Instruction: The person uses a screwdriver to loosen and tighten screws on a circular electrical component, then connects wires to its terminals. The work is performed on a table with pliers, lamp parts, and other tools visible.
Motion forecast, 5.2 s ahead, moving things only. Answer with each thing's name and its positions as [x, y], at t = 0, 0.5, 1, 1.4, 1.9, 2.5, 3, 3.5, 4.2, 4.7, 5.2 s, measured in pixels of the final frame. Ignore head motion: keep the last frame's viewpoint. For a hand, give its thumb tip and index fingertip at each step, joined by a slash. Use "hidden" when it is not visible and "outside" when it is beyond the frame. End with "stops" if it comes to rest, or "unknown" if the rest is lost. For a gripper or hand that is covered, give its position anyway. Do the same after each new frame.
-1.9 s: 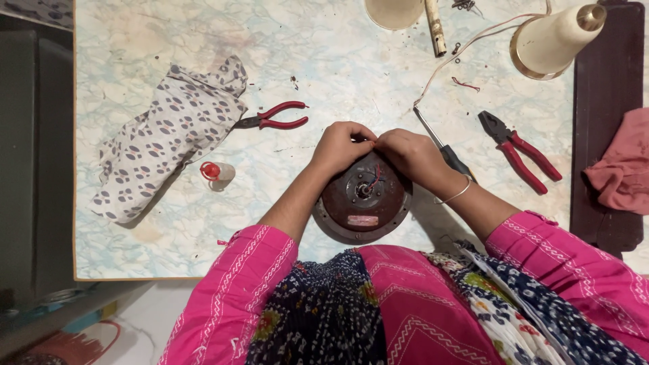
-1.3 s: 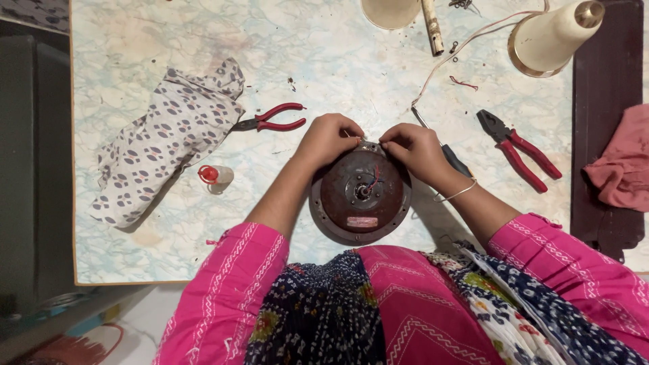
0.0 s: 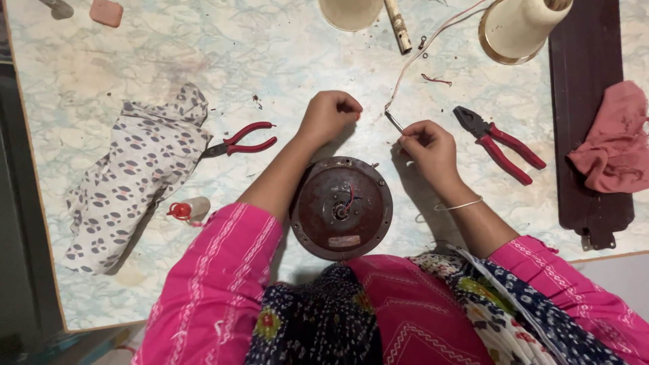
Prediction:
black and yellow screwdriver: [407, 137] [407, 137] [407, 137] [407, 137] [432, 169] [438, 160] [401, 212] [381, 232] [356, 267] [337, 281] [355, 238]
small metal screw: [358, 116] [348, 150] [355, 153] [358, 153] [358, 154] [358, 149] [358, 147] [357, 147] [357, 147] [356, 148] hidden
left hand: [357, 117]/[358, 111] [345, 150]/[347, 143] [353, 154]/[355, 149] [354, 153]/[354, 148] [353, 154]/[354, 147] [354, 149]/[356, 143] [354, 149]/[356, 141] [354, 149]/[355, 141] [353, 150]/[357, 141] [354, 148]/[357, 139] [369, 152]/[362, 136]
right hand: [402, 138]/[404, 134] [384, 153]/[383, 152] [383, 152]/[382, 153] [384, 152]/[384, 154] [422, 159]/[434, 150] [460, 148]/[472, 125] [433, 127]/[447, 109] [410, 136]/[421, 117] [386, 151]/[388, 134] [362, 161]/[375, 139] [341, 126]/[396, 116]

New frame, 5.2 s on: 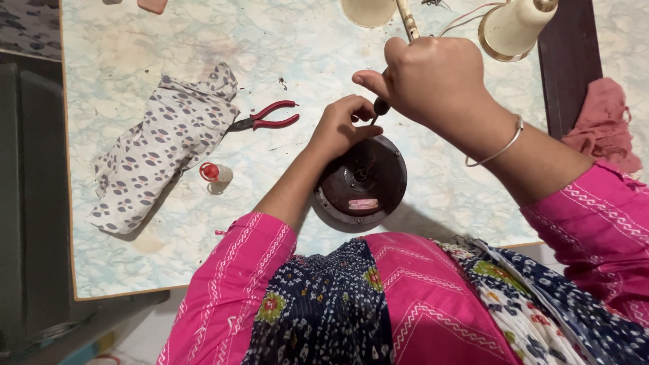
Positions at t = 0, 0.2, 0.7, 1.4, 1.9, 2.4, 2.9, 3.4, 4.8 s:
left hand: [378, 130]/[372, 116] [380, 123]/[372, 117] [381, 124]/[374, 113] [385, 123]/[378, 104] [381, 125]/[385, 104] [374, 119]/[380, 101] [381, 120]/[381, 101] [382, 123]/[386, 97] [382, 116]/[384, 89]
right hand: [360, 83]/[406, 73] [366, 84]/[398, 62] [387, 97]/[408, 69] [384, 95]/[405, 70] [402, 100]/[395, 71] [397, 101]/[388, 71] [376, 101]/[410, 74] [389, 105]/[388, 75] [389, 104]/[393, 73]

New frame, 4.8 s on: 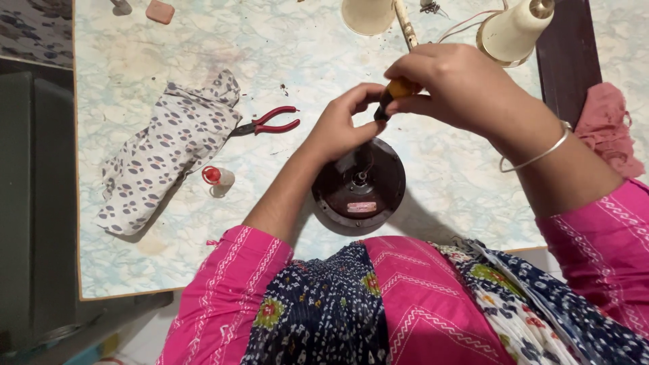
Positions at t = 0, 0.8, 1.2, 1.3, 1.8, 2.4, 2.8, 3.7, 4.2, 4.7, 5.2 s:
black and yellow screwdriver: [386, 105] [382, 106] [384, 111] [386, 109] [382, 113] [384, 112] [383, 110] [378, 107] [378, 109] [379, 116] [395, 121]
left hand: [384, 121]/[386, 95] [391, 125]/[383, 101] [381, 119]/[387, 83] [385, 124]/[388, 90] [380, 118]/[386, 84] [385, 119]/[389, 89] [396, 125]/[382, 95] [388, 118]/[384, 81] [396, 125]/[384, 109] [382, 133]/[385, 97] [349, 141]/[347, 137]
right hand: [391, 109]/[395, 78] [376, 110]/[402, 85] [398, 115]/[385, 87] [391, 115]/[395, 83] [390, 112]/[384, 85] [393, 112]/[388, 88] [376, 107]/[412, 87] [388, 109]/[386, 83] [372, 105]/[404, 88] [391, 114]/[374, 95] [404, 130]/[403, 108]

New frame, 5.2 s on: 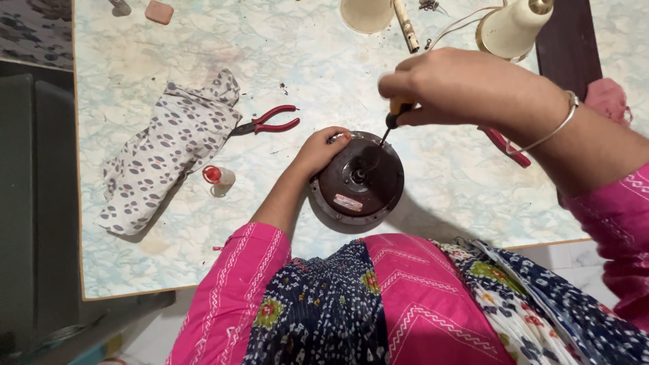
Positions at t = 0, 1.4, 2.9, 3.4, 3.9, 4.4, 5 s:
black and yellow screwdriver: [393, 117] [399, 107] [446, 131] [447, 128] [440, 124] stops
small metal screw: hidden hidden hidden [433, 54] [433, 54] [424, 62] [425, 69]
left hand: [349, 138]/[347, 134] [351, 145]/[342, 133] [325, 158]/[318, 152] [326, 157]/[330, 150] [327, 149]/[329, 146] [324, 153]/[326, 150] [327, 148]/[330, 145]
right hand: [402, 126]/[401, 103] [410, 100]/[410, 80] [450, 154]/[455, 138] [450, 147]/[457, 134] [454, 119]/[459, 118] [432, 63]/[432, 61] [425, 84]/[427, 83]

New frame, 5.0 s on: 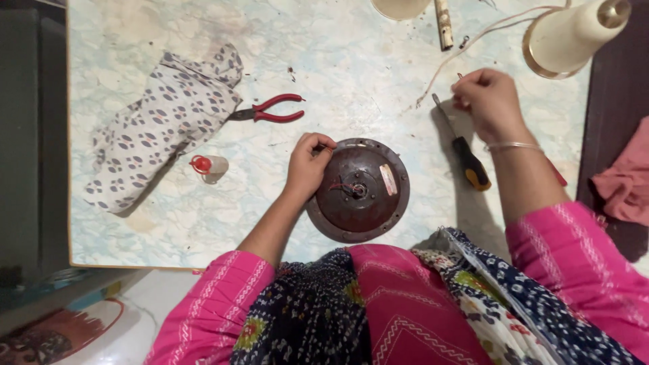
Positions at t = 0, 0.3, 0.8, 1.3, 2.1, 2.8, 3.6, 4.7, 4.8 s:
small metal screw: [459, 76] [407, 142] [370, 144] [366, 146] [364, 147] [372, 146] [381, 144] [460, 72] [460, 72]
left hand: [330, 149]/[333, 146] [337, 147]/[341, 141] [348, 152]/[348, 134] [316, 170]/[321, 165] [320, 168]/[324, 162] [335, 146]/[340, 137] [355, 147]/[365, 141] [348, 141]/[354, 135] [348, 142]/[354, 135]
right hand: [456, 87]/[458, 87] [410, 143]/[411, 138] [374, 142]/[375, 133] [373, 144]/[370, 138] [369, 144]/[374, 142] [379, 143]/[377, 142] [387, 140]/[386, 142] [466, 72]/[466, 70] [473, 58]/[474, 57]

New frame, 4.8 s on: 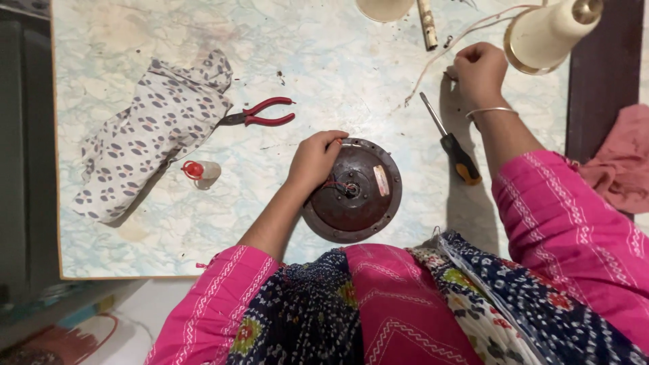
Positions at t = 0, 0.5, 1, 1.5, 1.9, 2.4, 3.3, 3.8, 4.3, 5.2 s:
round dark brown fan motor housing: [352, 190] [353, 191] [355, 190] [355, 190] [356, 190] [357, 189] [357, 189] [357, 188] [362, 193] [364, 199]
black and yellow screwdriver: [448, 141] [448, 141] [448, 141] [448, 141] [448, 141] [448, 141] [448, 141] [448, 141] [460, 150] [517, 108]
small metal screw: [446, 73] [428, 81] [408, 91] hidden hidden hidden hidden [367, 138] stops
left hand: [338, 141]/[345, 135] [340, 143]/[345, 137] [343, 141]/[349, 135] [343, 143]/[350, 136] [344, 143]/[350, 136] [344, 141]/[351, 134] [344, 140]/[351, 134] [346, 140]/[351, 134] [346, 136]/[348, 129] [327, 147]/[330, 142]
right hand: [458, 60]/[459, 59] [449, 51]/[456, 50] [412, 92]/[411, 90] [370, 141]/[365, 135] [366, 144]/[362, 141] [366, 145]/[360, 143] [362, 143]/[359, 133] [436, 131]/[447, 128] [466, 184]/[490, 169] [572, 98]/[585, 81]

